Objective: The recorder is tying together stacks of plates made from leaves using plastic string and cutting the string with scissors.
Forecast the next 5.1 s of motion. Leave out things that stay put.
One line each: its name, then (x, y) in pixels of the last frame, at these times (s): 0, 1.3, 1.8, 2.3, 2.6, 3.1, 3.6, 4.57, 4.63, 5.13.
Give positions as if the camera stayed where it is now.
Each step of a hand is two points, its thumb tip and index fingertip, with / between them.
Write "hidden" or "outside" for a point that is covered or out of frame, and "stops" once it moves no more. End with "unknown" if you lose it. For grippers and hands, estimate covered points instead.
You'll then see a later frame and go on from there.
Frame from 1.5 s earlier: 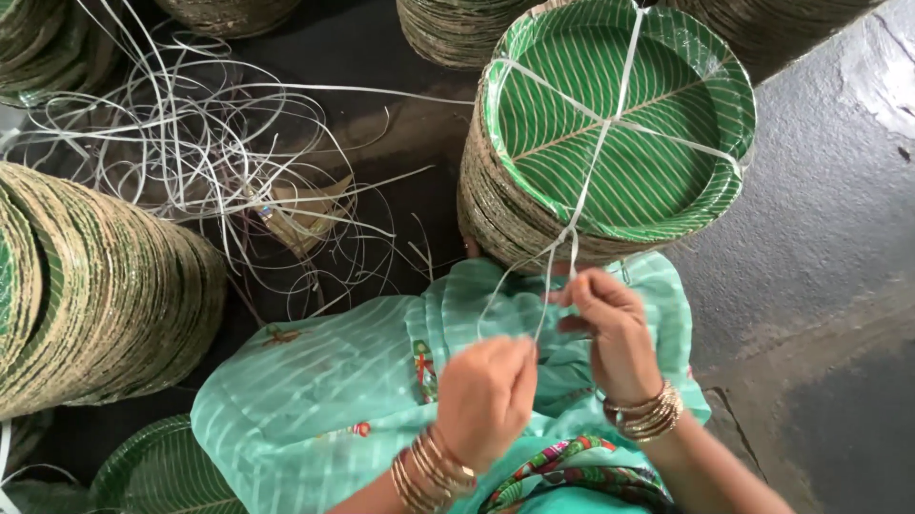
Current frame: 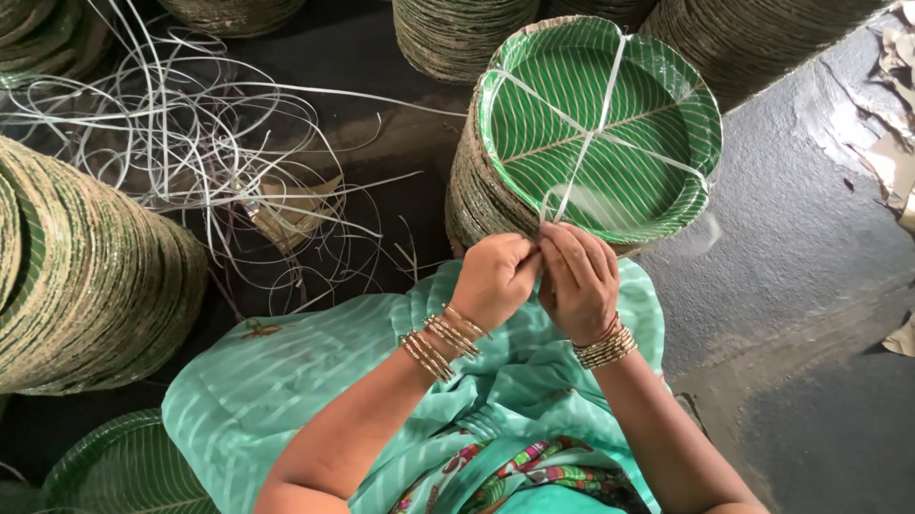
stack of green leaf plates: (583, 143) (583, 143) (583, 143) (587, 146) (567, 135) (561, 143) (554, 137) (575, 129) (573, 132) (569, 93)
white plastic string: (575, 174) (582, 190) (601, 122) stops
left hand: (539, 259)/(529, 263) (525, 252)/(540, 248) (475, 161)/(474, 118) (472, 159)/(457, 99) (477, 149)/(449, 117) (467, 86)/(456, 69) (454, 80)/(448, 87) (669, 213)/(616, 199) (649, 213)/(617, 194) (552, 230)/(543, 193)
right hand: (548, 260)/(543, 230) (692, 350)/(677, 348) (696, 242)/(717, 223) (663, 243)/(665, 227) (697, 152)/(688, 140) (683, 140)/(685, 141) (683, 136)/(680, 139) (656, 465)/(661, 450) (653, 474)/(663, 457) outside/(658, 510)

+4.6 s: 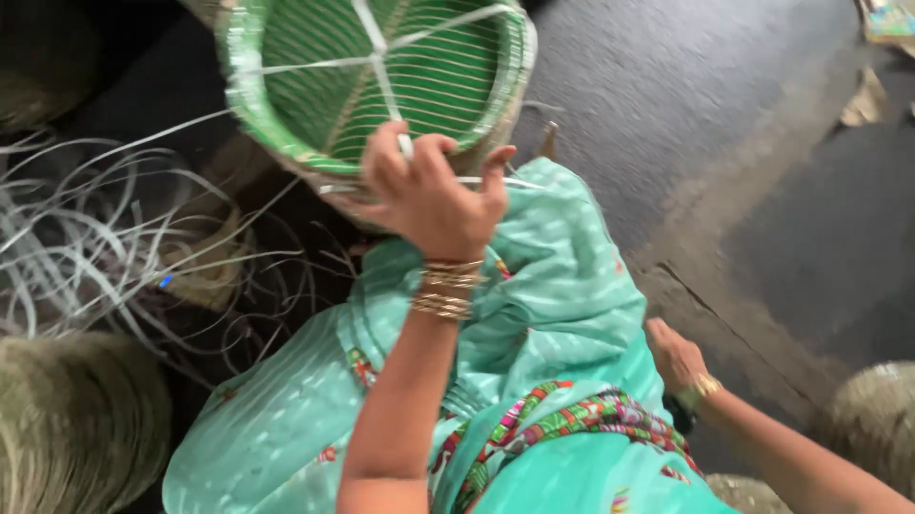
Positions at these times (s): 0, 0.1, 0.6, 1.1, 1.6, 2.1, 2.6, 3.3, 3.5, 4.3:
stack of green leaf plates: (379, 86) (382, 89) (356, 45) stops
black scissors: hidden hidden hidden (677, 270) (491, 212) (569, 246) (529, 307) stops
white plastic string: (382, 69) (382, 69) (382, 69) (369, 106) (348, 79) (333, 40) (323, 62) (286, 68) (274, 64) (329, 74)
left hand: (502, 141)/(444, 150) (487, 148)/(443, 145) (404, 212)/(365, 186) (399, 255)/(396, 246) (400, 268)/(400, 264) (344, 270)/(330, 258) (386, 167)/(379, 148) (370, 180)/(365, 155) (368, 178)/(365, 158) (376, 180)/(364, 159)
right hand: (646, 343)/(645, 327) (646, 353)/(649, 333) (678, 379)/(674, 368) (735, 297)/(680, 291) (569, 232)/(513, 196) (577, 274)/(572, 243) (425, 184)/(420, 157) (400, 157)/(402, 158) (393, 144)/(400, 150) (447, 131)/(449, 128)

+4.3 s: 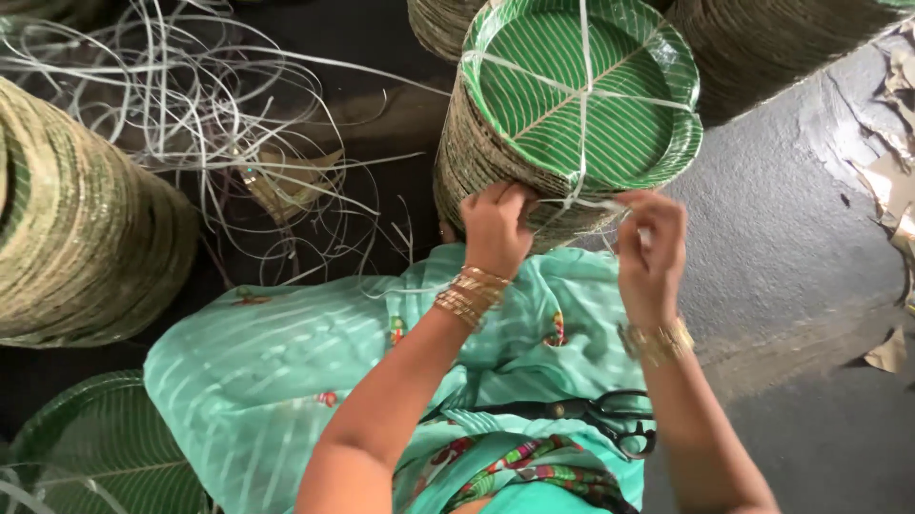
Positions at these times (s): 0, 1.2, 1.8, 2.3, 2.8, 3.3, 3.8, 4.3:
stack of green leaf plates: (569, 114) (565, 118) (608, 128) (614, 113) stops
black scissors: (579, 411) (568, 424) (578, 424) (627, 437) (640, 336) (604, 288) hidden hidden
white plastic string: (583, 136) (583, 86) (583, 86) (583, 86) (608, 123) (599, 101) stops
left hand: (523, 222)/(530, 201) (478, 95)/(474, 16) (648, 227)/(580, 183) (572, 231)/(535, 200) (563, 283)/(559, 287) (527, 296)/(529, 302) (367, 289)/(331, 259) (391, 328)/(364, 293)
right hand: (617, 224)/(624, 223) (619, 470)/(601, 422) (612, 466)/(601, 422) (640, 467)/(641, 436) (696, 394)/(654, 344) (619, 338)/(636, 325) unknown

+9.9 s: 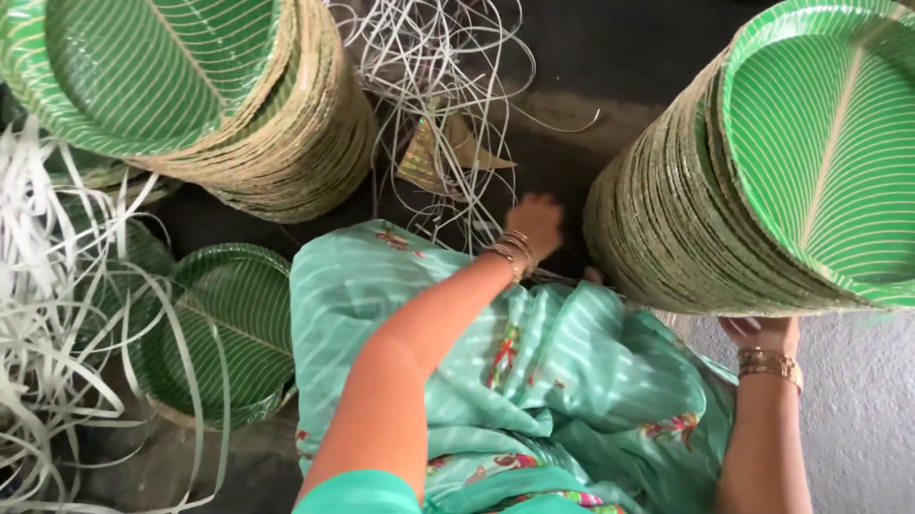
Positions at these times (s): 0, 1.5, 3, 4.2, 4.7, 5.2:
stack of green leaf plates: (765, 171) (733, 224) (709, 210) (770, 208) (725, 275) (704, 267)
white plastic string: hidden (572, 274) (651, 350) (566, 99) (580, 70) (559, 81)
tangle of white plastic strings: (436, 79) (413, 100) (373, 33) stops
left hand: (559, 224)/(553, 219) (356, 20)/(337, 9) (557, 236)/(556, 257) (560, 186)/(566, 191) (565, 179)/(561, 180) (601, 136)/(589, 133)

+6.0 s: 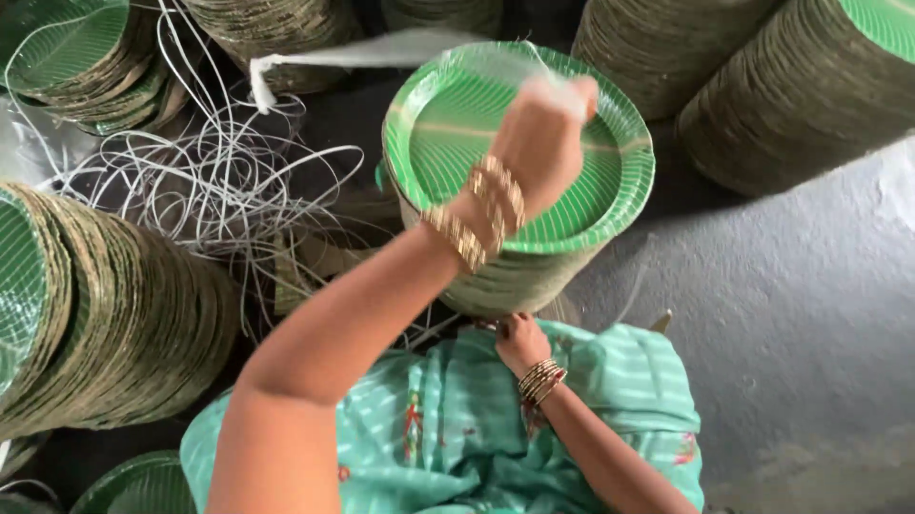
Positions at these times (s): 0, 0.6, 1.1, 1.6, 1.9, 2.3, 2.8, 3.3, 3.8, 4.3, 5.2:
white plastic string: (486, 57) (513, 215) (530, 202) (541, 200) (529, 215) (523, 233) (531, 238) (549, 236) (538, 229) (523, 231) (533, 252)
left hand: (575, 116)/(582, 112) (502, 268)/(501, 244) (502, 221)/(494, 223) (528, 228)/(522, 227) (521, 260)/(523, 249) (527, 275)/(524, 272) (526, 276)/(538, 282) (533, 282)/(539, 288) (537, 280)/(545, 287) (528, 279)/(534, 300) (517, 297)/(520, 295)
right hand: (503, 329)/(502, 323) (499, 384)/(502, 382) (526, 374)/(518, 368) (511, 467)/(508, 460) (565, 318)/(556, 326) (513, 207)/(530, 210) (541, 255)/(528, 251) (552, 265)/(544, 264) (544, 254)/(535, 258) (541, 253)/(521, 252) (559, 172)/(562, 181)

